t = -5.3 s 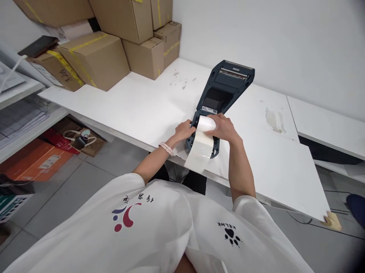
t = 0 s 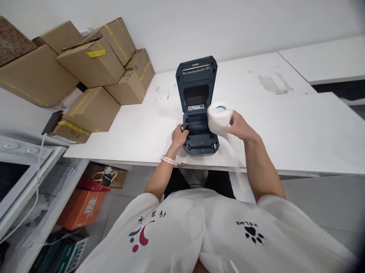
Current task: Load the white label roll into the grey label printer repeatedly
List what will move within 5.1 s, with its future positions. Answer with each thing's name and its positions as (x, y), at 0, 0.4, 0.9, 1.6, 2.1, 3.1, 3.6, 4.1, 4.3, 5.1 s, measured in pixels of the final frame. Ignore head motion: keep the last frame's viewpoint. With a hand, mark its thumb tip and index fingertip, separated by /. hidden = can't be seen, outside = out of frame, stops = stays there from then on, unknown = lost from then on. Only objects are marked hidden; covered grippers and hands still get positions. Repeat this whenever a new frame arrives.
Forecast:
grey label printer: (198, 112) (196, 112) (199, 111) (201, 128) (201, 130) (201, 129) (200, 114) stops
white label roll: (218, 128) (198, 126) (198, 126) (198, 126) (198, 126) (198, 126) (198, 126) (198, 125) (196, 126) (238, 125)
left hand: (186, 132)/(186, 127) (186, 131)/(185, 126) (188, 131)/(186, 126) (194, 137)/(190, 130) (192, 153)/(190, 159) (186, 145)/(182, 134) (189, 132)/(184, 126) stops

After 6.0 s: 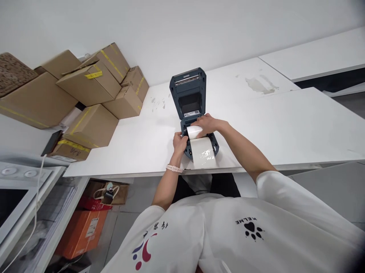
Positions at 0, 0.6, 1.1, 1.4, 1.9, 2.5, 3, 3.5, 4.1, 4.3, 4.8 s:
grey label printer: (193, 115) (193, 119) (198, 134) (198, 133) (198, 134) (197, 135) (197, 131) (193, 118) stops
white label roll: (195, 131) (196, 131) (196, 131) (196, 131) (196, 131) (196, 131) (196, 131) (196, 131) (206, 125) (232, 119) (230, 124)
left hand: (187, 138)/(183, 134) (187, 137)/(184, 133) (181, 141)/(177, 136) (194, 141)/(189, 133) (199, 162)/(198, 170) (183, 151)/(179, 143) (178, 134)/(178, 126) (187, 138)/(183, 135) stops
right hand: (196, 137)/(190, 126) (208, 60)/(196, 69) (206, 136)/(210, 119) (207, 137)/(213, 124) (207, 138)/(212, 124) (202, 139)/(209, 120) (218, 111)/(214, 96) (188, 105)/(188, 90) (207, 136)/(197, 118) (229, 129)/(227, 110) (225, 130)/(228, 120)

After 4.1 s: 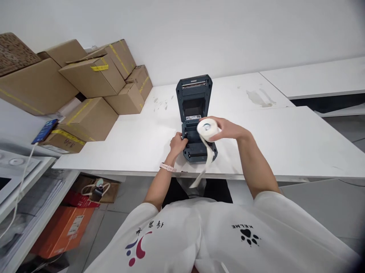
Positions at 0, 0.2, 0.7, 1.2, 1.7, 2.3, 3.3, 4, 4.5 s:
grey label printer: (194, 118) (196, 120) (196, 119) (196, 117) (196, 120) (198, 137) (198, 138) (199, 138) (197, 125)
white label roll: (208, 130) (233, 127) (230, 131) (196, 132) (197, 134) stops
left hand: (185, 140)/(184, 136) (185, 140)/(184, 136) (185, 140)/(184, 136) (185, 140)/(184, 137) (186, 141)/(184, 137) (175, 141)/(177, 140) (201, 165)/(196, 174) (185, 154)/(182, 145) (183, 136)/(181, 130)
right hand: (208, 140)/(200, 121) (229, 136)/(229, 118) (225, 136)/(228, 127) (199, 139)/(191, 127) (206, 94)/(201, 93) (205, 135)/(207, 122) (206, 144)/(216, 130) (211, 146)/(215, 134) (210, 102)/(217, 87)

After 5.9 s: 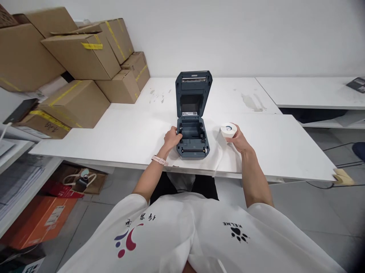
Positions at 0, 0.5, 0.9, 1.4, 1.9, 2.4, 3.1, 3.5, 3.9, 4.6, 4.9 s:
grey label printer: (192, 117) (192, 117) (192, 115) (191, 116) (192, 128) (193, 134) (192, 134) (193, 134) (193, 134) (192, 118) (192, 117)
white label roll: (228, 133) (220, 126) (190, 128) (191, 131) stops
left hand: (179, 135)/(178, 132) (179, 135)/(178, 132) (179, 136)/(178, 132) (179, 136)/(179, 132) (177, 132)/(178, 134) (190, 140)/(183, 131) (191, 159)/(187, 167) (177, 149)/(179, 152) (177, 147)/(177, 139) (181, 135)/(178, 132) (180, 135)/(179, 132)
right hand: (223, 139)/(228, 123) (215, 133)/(214, 121) (192, 136)/(188, 124) (207, 89)/(201, 84) (216, 103)/(204, 103) (202, 144)/(209, 132) (203, 144)/(210, 133) (194, 138)/(206, 120) (209, 143)/(209, 133) (194, 102)/(200, 84) (187, 137)/(183, 124)

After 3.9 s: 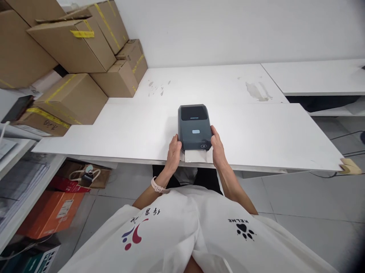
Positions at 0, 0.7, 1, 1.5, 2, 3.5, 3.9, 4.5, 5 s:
grey label printer: (194, 127) (193, 111) (193, 110) (194, 110) (193, 110) (191, 110) (194, 128) stops
white label roll: (192, 125) (192, 125) (192, 125) (226, 119) (228, 125) (192, 124) hidden hidden hidden
left hand: (179, 142)/(178, 134) (182, 129)/(179, 126) (181, 130)/(180, 127) (181, 129)/(180, 126) (181, 130)/(179, 127) (182, 129)/(180, 127) (173, 130)/(174, 128) (187, 138)/(184, 132) (194, 156)/(188, 163)
right hand: (212, 137)/(212, 126) (196, 94)/(202, 73) (189, 131)/(184, 118) (220, 129)/(222, 109) (221, 132)/(226, 122) (208, 64)/(206, 51) (203, 125)/(206, 116) (203, 134)/(211, 123) (202, 134)/(212, 122)

